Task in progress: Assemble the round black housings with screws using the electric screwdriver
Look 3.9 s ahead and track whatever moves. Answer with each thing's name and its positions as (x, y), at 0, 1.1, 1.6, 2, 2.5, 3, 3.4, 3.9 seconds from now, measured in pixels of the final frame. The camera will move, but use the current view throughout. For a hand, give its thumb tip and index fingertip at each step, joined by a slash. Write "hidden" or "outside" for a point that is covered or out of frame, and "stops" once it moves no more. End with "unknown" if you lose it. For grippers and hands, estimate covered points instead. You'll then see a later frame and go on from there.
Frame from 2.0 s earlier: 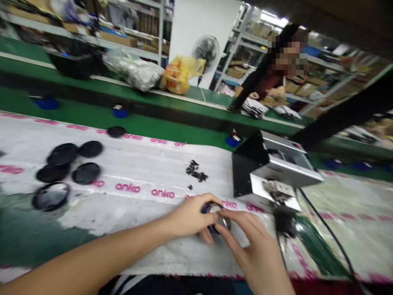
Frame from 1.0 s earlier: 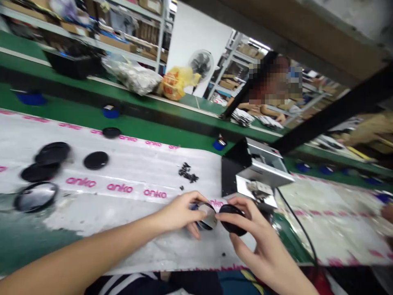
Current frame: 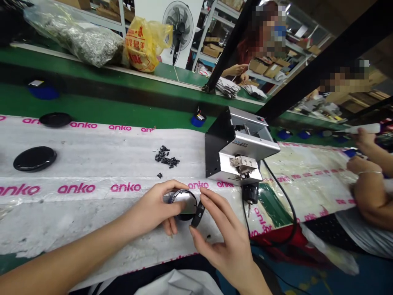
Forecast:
round black cover: (199, 212) (189, 204) (182, 203) (180, 202) (180, 204) (187, 204) (188, 205) (185, 204)
black electric screwdriver: (250, 191) (250, 191) (250, 191) (339, 171) (357, 121) (320, 208) (268, 206) outside
left hand: (189, 202)/(191, 191) (172, 213)/(192, 191) (196, 202)/(190, 194) (199, 202)/(189, 194) (198, 201)/(191, 194) (195, 202)/(195, 197) (192, 203)/(195, 200) (192, 202)/(193, 195)
right hand: (197, 222)/(198, 196) (182, 218)/(180, 188) (264, 170)/(262, 165) (367, 177)/(302, 159) (366, 146)/(309, 135) unknown

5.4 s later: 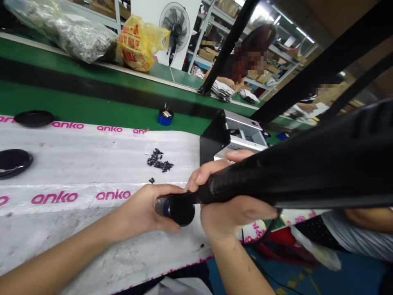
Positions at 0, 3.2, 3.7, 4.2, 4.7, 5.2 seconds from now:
round blue housing with circuit board: hidden (180, 184) (183, 207) (177, 205) (176, 205) (172, 203)
left hand: (184, 233)/(191, 199) (186, 200)/(194, 165) (167, 164)/(167, 169) (165, 149)/(160, 152) (163, 159)/(158, 171) (165, 166)/(159, 182)

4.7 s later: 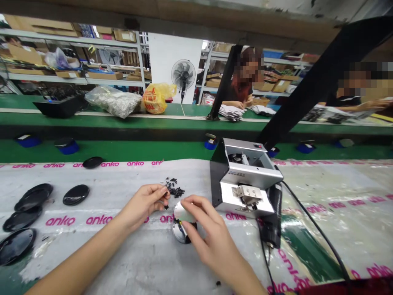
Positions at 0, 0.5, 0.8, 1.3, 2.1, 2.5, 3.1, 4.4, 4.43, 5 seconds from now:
round black cover: (76, 195) (76, 195) (76, 195) (76, 195) (76, 195) (76, 195) (76, 195) (76, 195) (76, 195) (59, 202)
left hand: (172, 188)/(169, 198) (172, 193)/(170, 207) (173, 194)/(170, 209) (173, 197)/(169, 213) (190, 246)/(195, 213) (187, 219)/(192, 215) (184, 220)/(193, 215) (187, 224)/(193, 214) (187, 225)/(193, 215) unknown
right hand: (187, 221)/(180, 204) (179, 220)/(175, 205) (181, 221)/(175, 206) (180, 222)/(175, 208) (194, 237)/(196, 220) (194, 244)/(198, 223) (189, 234)/(183, 223) (190, 235)/(185, 228) (191, 235)/(186, 228) (63, 212)/(43, 204)

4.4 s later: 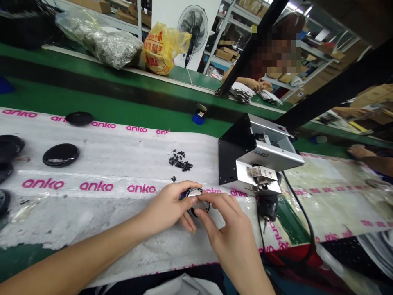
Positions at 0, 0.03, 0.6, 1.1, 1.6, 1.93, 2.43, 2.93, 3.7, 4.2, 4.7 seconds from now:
black electric screwdriver: (268, 204) (268, 204) (268, 204) (268, 204) (268, 204) (268, 204) (268, 204) (268, 204) outside (367, 223) hidden
round blue housing with circuit board: (196, 202) (195, 201) (194, 202) (194, 204) (196, 207) (196, 207) (187, 204) (188, 204) stops
round black cover: (61, 155) (61, 155) (34, 162) (228, 225) (223, 220) (217, 215) (197, 207) (198, 206) (196, 207) (199, 208) (200, 207)
right hand: (203, 208)/(199, 201) (203, 209)/(200, 201) (44, 175)/(10, 162) (222, 242)/(227, 217) (218, 231)/(232, 205) (213, 227)/(222, 199) (198, 224)/(189, 188) (198, 223)/(191, 193) outside outside unknown

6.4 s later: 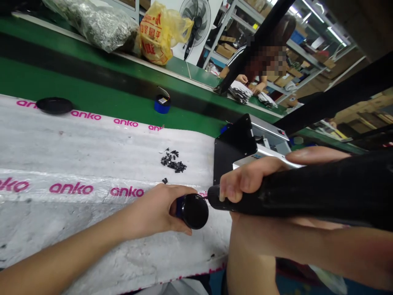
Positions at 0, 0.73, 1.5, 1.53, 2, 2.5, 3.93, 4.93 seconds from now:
black electric screwdriver: (304, 193) hidden hidden outside hidden hidden hidden (261, 206)
round blue housing with circuit board: hidden hidden hidden hidden hidden hidden (127, 93) (156, 101)

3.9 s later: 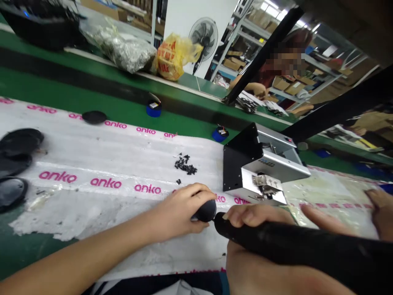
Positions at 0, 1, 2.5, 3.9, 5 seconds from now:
round blue housing with circuit board: (154, 108) (175, 113) (200, 211) (200, 211) (197, 211)
left hand: (206, 224)/(221, 205) (179, 121)/(178, 112) (178, 166)/(181, 169) (196, 183)/(195, 189) (200, 182)/(193, 190)

